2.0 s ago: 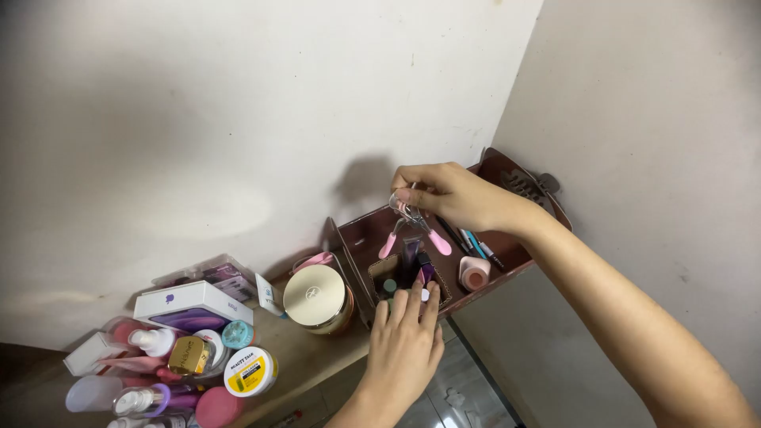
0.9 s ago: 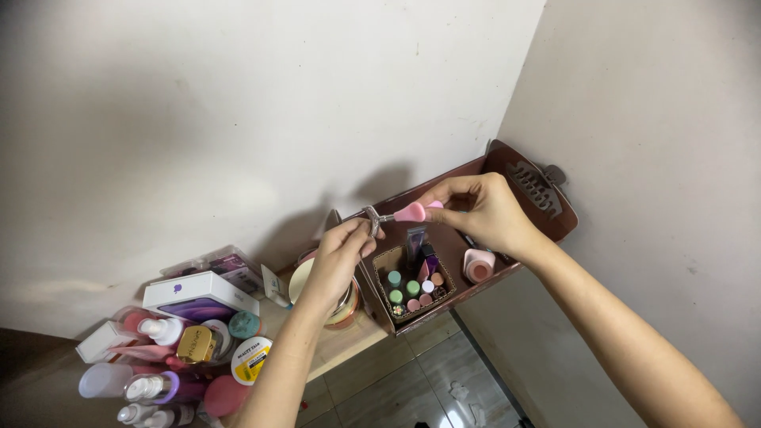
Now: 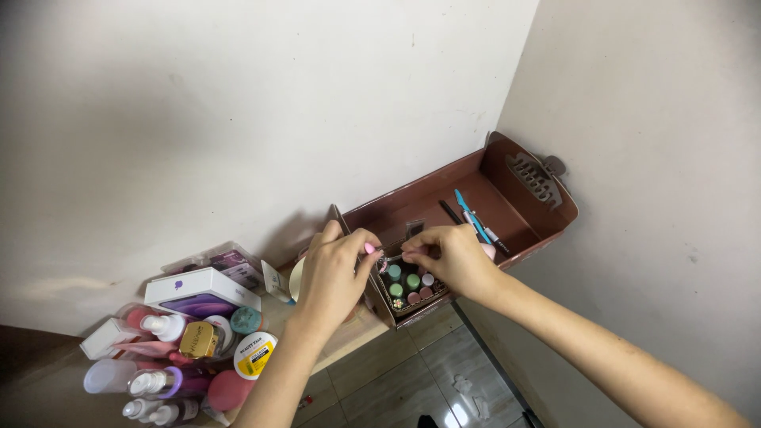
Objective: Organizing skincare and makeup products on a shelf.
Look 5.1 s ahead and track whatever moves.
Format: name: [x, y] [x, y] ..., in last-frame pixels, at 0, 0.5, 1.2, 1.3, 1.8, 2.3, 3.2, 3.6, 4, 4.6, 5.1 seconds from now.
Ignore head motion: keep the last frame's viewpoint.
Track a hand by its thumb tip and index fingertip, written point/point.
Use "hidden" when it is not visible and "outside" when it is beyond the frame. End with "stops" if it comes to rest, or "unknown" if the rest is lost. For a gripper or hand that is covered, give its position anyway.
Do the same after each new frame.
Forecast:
gold-lidded jar: [300, 281] [300, 281] [300, 281] [300, 281] [300, 281] [300, 281] [321, 279] [314, 293] [305, 309] [307, 190] [365, 176]
orange-lidded jar: [343, 300] [343, 300] [343, 300] [343, 300] [343, 300] [343, 300] [348, 299] [335, 315] [352, 275] [381, 203] [449, 180]
left hand: [377, 256]/[372, 245] [386, 255]/[389, 245] [384, 261]/[378, 264] [384, 260]/[378, 263] [352, 297]/[350, 285] [188, 424]/[180, 414] [298, 347]/[258, 306] [324, 322]/[274, 284] [329, 326]/[258, 296] [350, 219]/[267, 143] [386, 202]/[346, 144]
right hand: [407, 258]/[407, 247] [416, 276]/[404, 259] [422, 267]/[415, 252] [422, 260]/[418, 249] [407, 294]/[398, 280] [216, 404]/[214, 378] [307, 318]/[362, 285] [304, 323]/[354, 281] [301, 333]/[337, 281] [351, 241]/[372, 154] [448, 204]/[455, 147]

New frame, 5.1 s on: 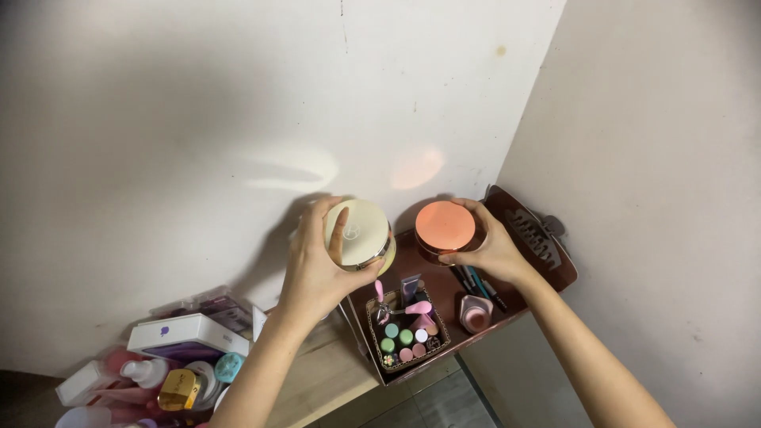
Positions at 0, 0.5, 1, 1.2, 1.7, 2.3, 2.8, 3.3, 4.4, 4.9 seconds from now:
gold-lidded jar: [359, 235] [376, 262] [371, 278] [359, 279] hidden hidden hidden hidden hidden hidden
orange-lidded jar: [445, 231] [449, 235] [434, 240] [396, 251] [359, 275] [361, 267] stops
purple spray bottle: outside outside outside outside outside outside outside outside [394, 231] [416, 242]
left hand: [380, 261]/[342, 199] [368, 297]/[373, 238] [360, 272]/[361, 257] [333, 261]/[340, 246] [341, 294]/[314, 264] [344, 292]/[334, 278] [279, 339]/[274, 312] outside [277, 352]/[263, 314] [366, 290]/[366, 257]
right hand: [443, 261]/[453, 201] [446, 265]/[456, 208] [435, 273]/[439, 212] [406, 284]/[396, 217] [407, 243]/[383, 240] [403, 258]/[380, 265] [388, 245]/[376, 223] outside/[99, 419] [387, 240]/[406, 211] [415, 244]/[420, 220]

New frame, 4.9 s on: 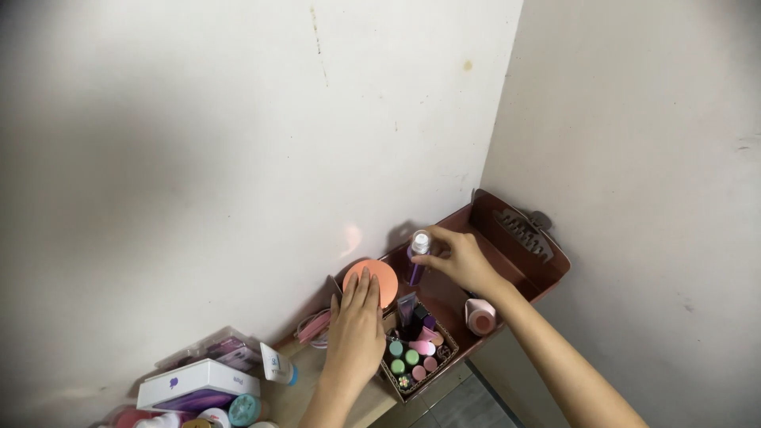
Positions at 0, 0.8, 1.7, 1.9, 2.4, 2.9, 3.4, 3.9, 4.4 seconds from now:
purple spray bottle: [417, 257] [389, 257] stops
white dropper bottle: outside outside outside outside outside outside [414, 349] [467, 298] [458, 301]
dark dropper bottle with white cap: outside outside outside outside outside outside [489, 288] [514, 272] [477, 308]
left hand: [375, 311]/[370, 278] [372, 308]/[362, 279] outside outside outside outside [415, 357]/[403, 336] [475, 301]/[466, 292] [465, 304]/[458, 297]
right hand: [417, 259]/[417, 235] [392, 262]/[382, 234] outside outside outside outside [491, 293]/[494, 271] [508, 263]/[500, 263] [502, 311]/[466, 313]

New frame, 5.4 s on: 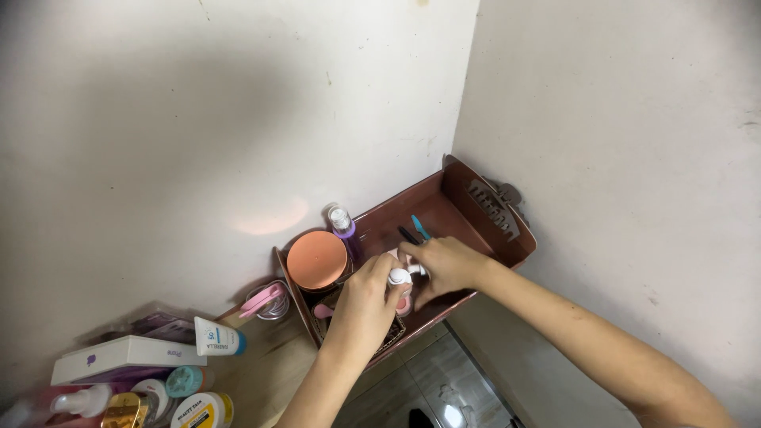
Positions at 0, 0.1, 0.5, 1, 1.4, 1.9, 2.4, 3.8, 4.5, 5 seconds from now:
white dropper bottle: [400, 278] [398, 278] [407, 290] [412, 317] [414, 318] [408, 316] stops
dark dropper bottle with white cap: [417, 271] [417, 284] [424, 285] [435, 286] [431, 306] [424, 305] stops
left hand: [408, 284]/[398, 271] [406, 285]/[394, 273] [410, 297]/[401, 285] [405, 318]/[409, 307] [403, 322]/[410, 314] [350, 359]/[365, 358] outside outside outside outside
right hand: [416, 304]/[405, 258] [414, 312]/[397, 268] [414, 246]/[414, 243] [433, 295]/[423, 281] [436, 308]/[418, 298] [426, 281]/[411, 273] outside outside outside outside

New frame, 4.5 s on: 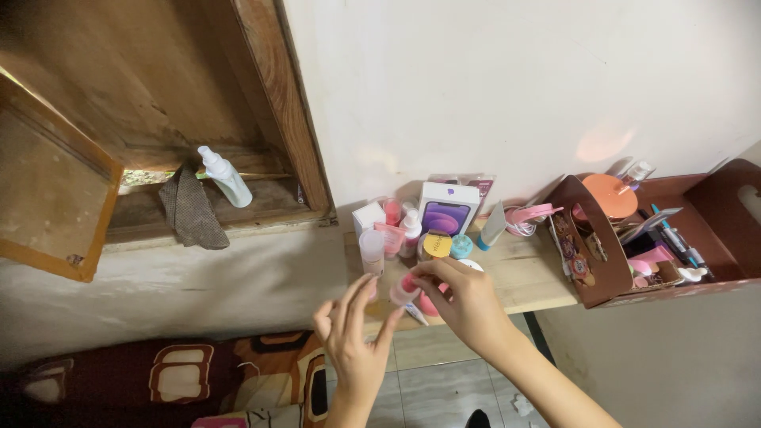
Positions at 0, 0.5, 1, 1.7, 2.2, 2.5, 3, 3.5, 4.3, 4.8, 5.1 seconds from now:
small clear bottle with hot pink cap: [405, 289] [385, 307] [346, 316] [602, 280] [760, 248] [747, 254] [721, 274] [717, 267] stops
pink toner bottle with frosted cap: [372, 251] [372, 251] [367, 253] [685, 274] [757, 264] [752, 269] outside outside [744, 256] stops
left hand: [402, 308]/[370, 281] [402, 311]/[374, 286] [364, 318]/[339, 302] [610, 297]/[594, 270] outside/[753, 241] [742, 265]/[734, 250] [713, 283]/[709, 277] [715, 240]/[663, 278] outside/[757, 254] [416, 241]/[419, 229] [371, 238]/[372, 223]
right hand: [419, 281]/[416, 270] [407, 262]/[404, 247] [356, 258]/[373, 230] [720, 276]/[741, 250] outside outside outside outside outside [468, 238]/[468, 218] [411, 233]/[408, 219]

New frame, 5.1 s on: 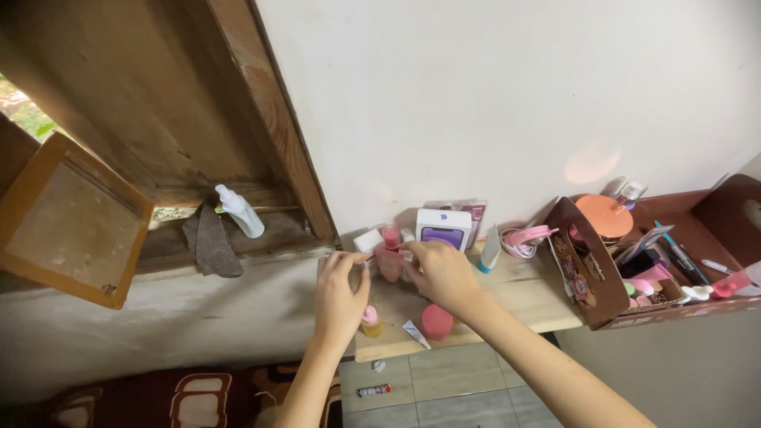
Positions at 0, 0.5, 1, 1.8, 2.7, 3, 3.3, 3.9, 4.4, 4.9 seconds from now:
pink squeeze tube: [389, 263] [389, 282] [367, 260] [353, 256] [351, 262] [351, 267] [346, 269] [346, 267] [532, 251] [722, 243]
coral pink spray bottle: [391, 238] [391, 238] [389, 241] [393, 221] [365, 249] [366, 254] [363, 255] [366, 252] [552, 242] [729, 242]
slim white spray bottle: hidden hidden hidden hidden hidden hidden hidden [413, 205] [746, 227] outside
left hand: [365, 271]/[366, 256] [392, 286]/[371, 239] [381, 264]/[371, 257] [371, 258]/[359, 251] [378, 255]/[358, 244] [378, 259]/[359, 251] [374, 260]/[357, 254] [379, 256]/[361, 255] [587, 258]/[561, 246] outside/[755, 235]
right hand: [405, 264]/[402, 250] [393, 272]/[405, 268] [387, 227]/[385, 219] [398, 220]/[395, 198] [394, 219]/[411, 211] [396, 238]/[414, 233] [412, 245]/[419, 241] [427, 192]/[444, 182] outside outside

